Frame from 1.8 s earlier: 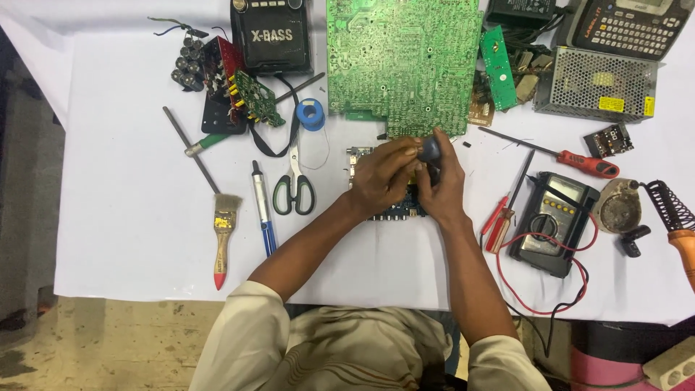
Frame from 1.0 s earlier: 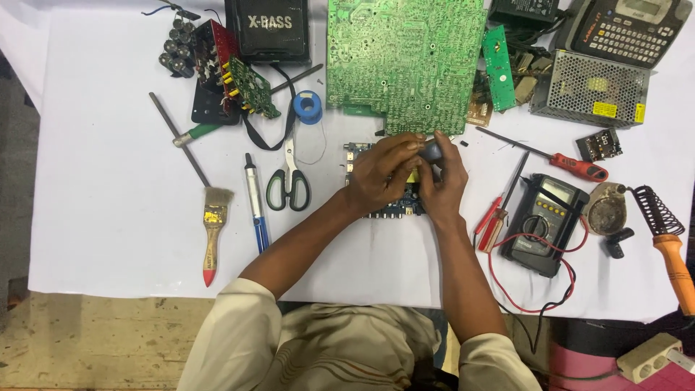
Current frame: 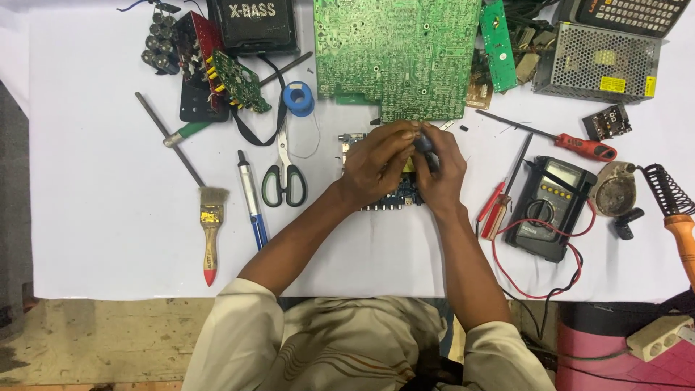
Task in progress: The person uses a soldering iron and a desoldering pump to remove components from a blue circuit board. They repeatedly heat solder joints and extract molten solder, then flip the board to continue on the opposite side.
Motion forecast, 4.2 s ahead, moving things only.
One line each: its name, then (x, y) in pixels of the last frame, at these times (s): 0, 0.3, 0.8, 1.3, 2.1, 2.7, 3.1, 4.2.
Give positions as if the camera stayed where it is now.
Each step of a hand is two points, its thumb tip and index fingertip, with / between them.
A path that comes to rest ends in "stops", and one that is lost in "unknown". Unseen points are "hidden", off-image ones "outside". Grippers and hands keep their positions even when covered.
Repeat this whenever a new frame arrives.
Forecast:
blue-handled tool: (424, 143) (424, 141) (428, 139) (432, 138) (432, 141) (423, 144) (419, 146) (395, 141)
amber-handled tool: (416, 134) (414, 133) (414, 135) (419, 139) (427, 140) (414, 128) (407, 128) (365, 120)
left hand: (410, 147)/(414, 133) (407, 145)/(410, 132) (408, 147)/(412, 136) (412, 150)/(416, 142) (415, 153)/(420, 146) (407, 138)/(414, 118) (407, 137)/(417, 108) (378, 131)/(390, 95)
right hand: (416, 146)/(426, 123) (419, 148)/(427, 123) (419, 144)/(435, 120) (424, 147)/(437, 119) (421, 145)/(434, 120) (414, 148)/(425, 123) (410, 150)/(421, 127) (384, 145)/(390, 122)

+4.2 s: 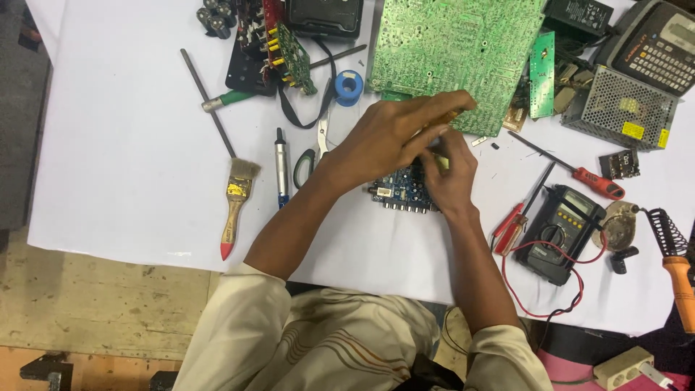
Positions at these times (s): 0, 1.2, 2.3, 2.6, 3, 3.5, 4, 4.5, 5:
blue-handled tool: (437, 146) hidden (440, 150) (448, 153) (448, 151) (452, 151) (458, 153) stops
left hand: (451, 130)/(482, 97) (445, 130)/(472, 97) (441, 125)/(470, 100) (447, 130)/(476, 102) (446, 132)/(475, 99) (451, 129)/(478, 101) (456, 133)/(484, 105) (456, 135)/(485, 107) (461, 134)/(489, 110)
right hand: (424, 147)/(437, 126) (428, 150)/(433, 129) (430, 150)/(442, 129) (435, 148)/(444, 131) (433, 149)/(444, 130) (438, 149)/(449, 132) (443, 147)/(453, 125) (446, 148)/(458, 132) (453, 151)/(463, 125)

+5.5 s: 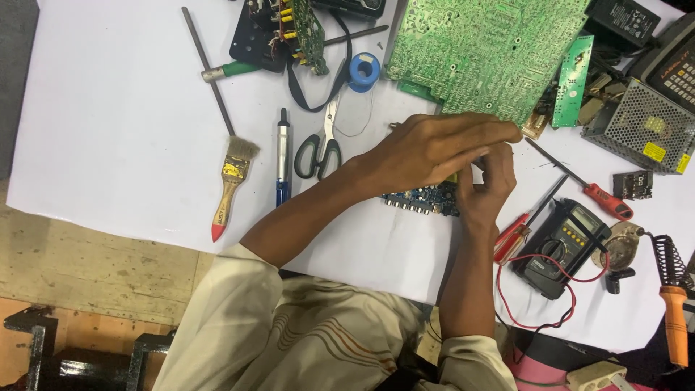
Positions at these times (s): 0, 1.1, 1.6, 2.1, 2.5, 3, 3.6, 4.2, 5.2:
blue-handled tool: (479, 162) (474, 161) (471, 155) (454, 153) (459, 153) (457, 152) (451, 156) (438, 159) (431, 157)
amber-handled tool: hidden hidden (478, 131) (469, 125) (468, 129) (470, 130) (469, 129) (448, 130) (446, 126)
left hand: (486, 149)/(522, 131) (479, 147)/(518, 130) (472, 137)/(511, 116) (468, 130)/(507, 105) (469, 136)/(507, 113) (468, 134)/(507, 113) (466, 135)/(503, 116) (454, 140)/(492, 121) (449, 135)/(488, 111)
right hand: (467, 152)/(477, 139) (463, 156)/(475, 133) (455, 157)/(477, 137) (446, 156)/(467, 128) (446, 155)/(466, 133) (445, 153)/(462, 129) (439, 152)/(455, 131) (426, 160)/(445, 137) (420, 161)/(438, 137)

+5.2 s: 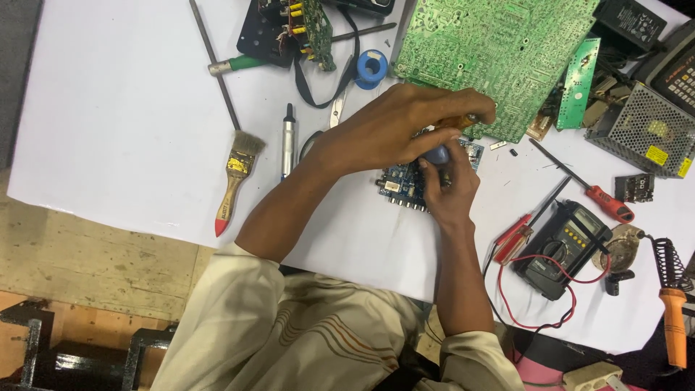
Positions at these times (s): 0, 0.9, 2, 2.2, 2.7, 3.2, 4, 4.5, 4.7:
left hand: (459, 133)/(500, 109) (458, 133)/(498, 113) (461, 138)/(500, 118) (461, 137)/(503, 117) (460, 141)/(502, 119) stops

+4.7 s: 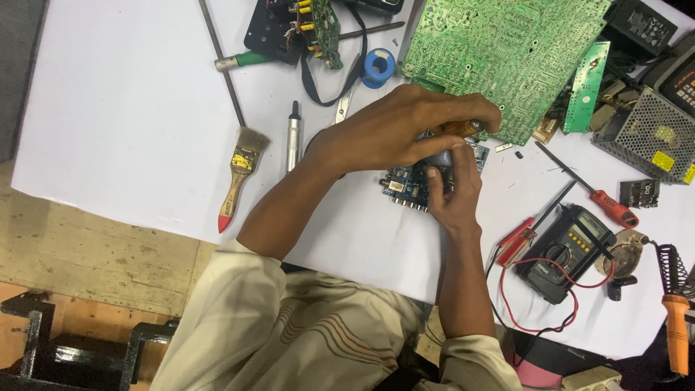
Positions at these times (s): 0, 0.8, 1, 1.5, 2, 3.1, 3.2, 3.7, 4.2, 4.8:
blue-handled tool: (440, 160) (439, 161) (439, 161) (440, 161) (441, 161) (441, 161) (441, 161) (449, 163) stops
right hand: (430, 162)/(446, 134) (431, 162)/(445, 140) (436, 164)/(449, 140) (430, 162)/(447, 140) (430, 160)/(449, 141) (431, 165)/(448, 142) (432, 164)/(449, 142) (431, 164)/(454, 147) stops

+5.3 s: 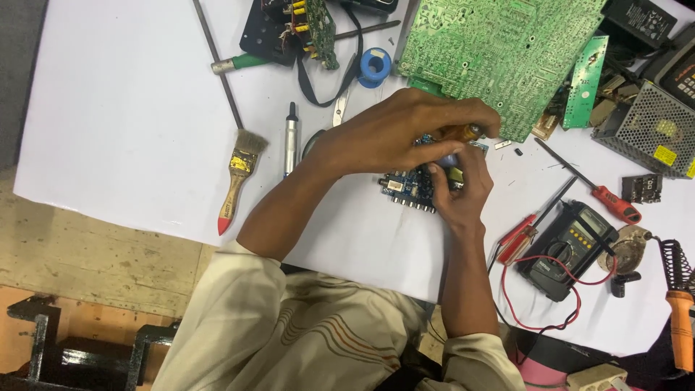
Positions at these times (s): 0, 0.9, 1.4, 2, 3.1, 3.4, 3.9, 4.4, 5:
amber-handled tool: (460, 133) (456, 125) (456, 119) (457, 116) (460, 129) (459, 129) (457, 128) (460, 131) (468, 140)
left hand: (466, 149)/(511, 127) (461, 140)/(507, 117) (463, 135)/(506, 109) (462, 131)/(504, 107) (466, 144)/(509, 122) (463, 146)/(510, 122) (463, 145)/(507, 123) (467, 147)/(511, 123) (469, 154)/(514, 134)

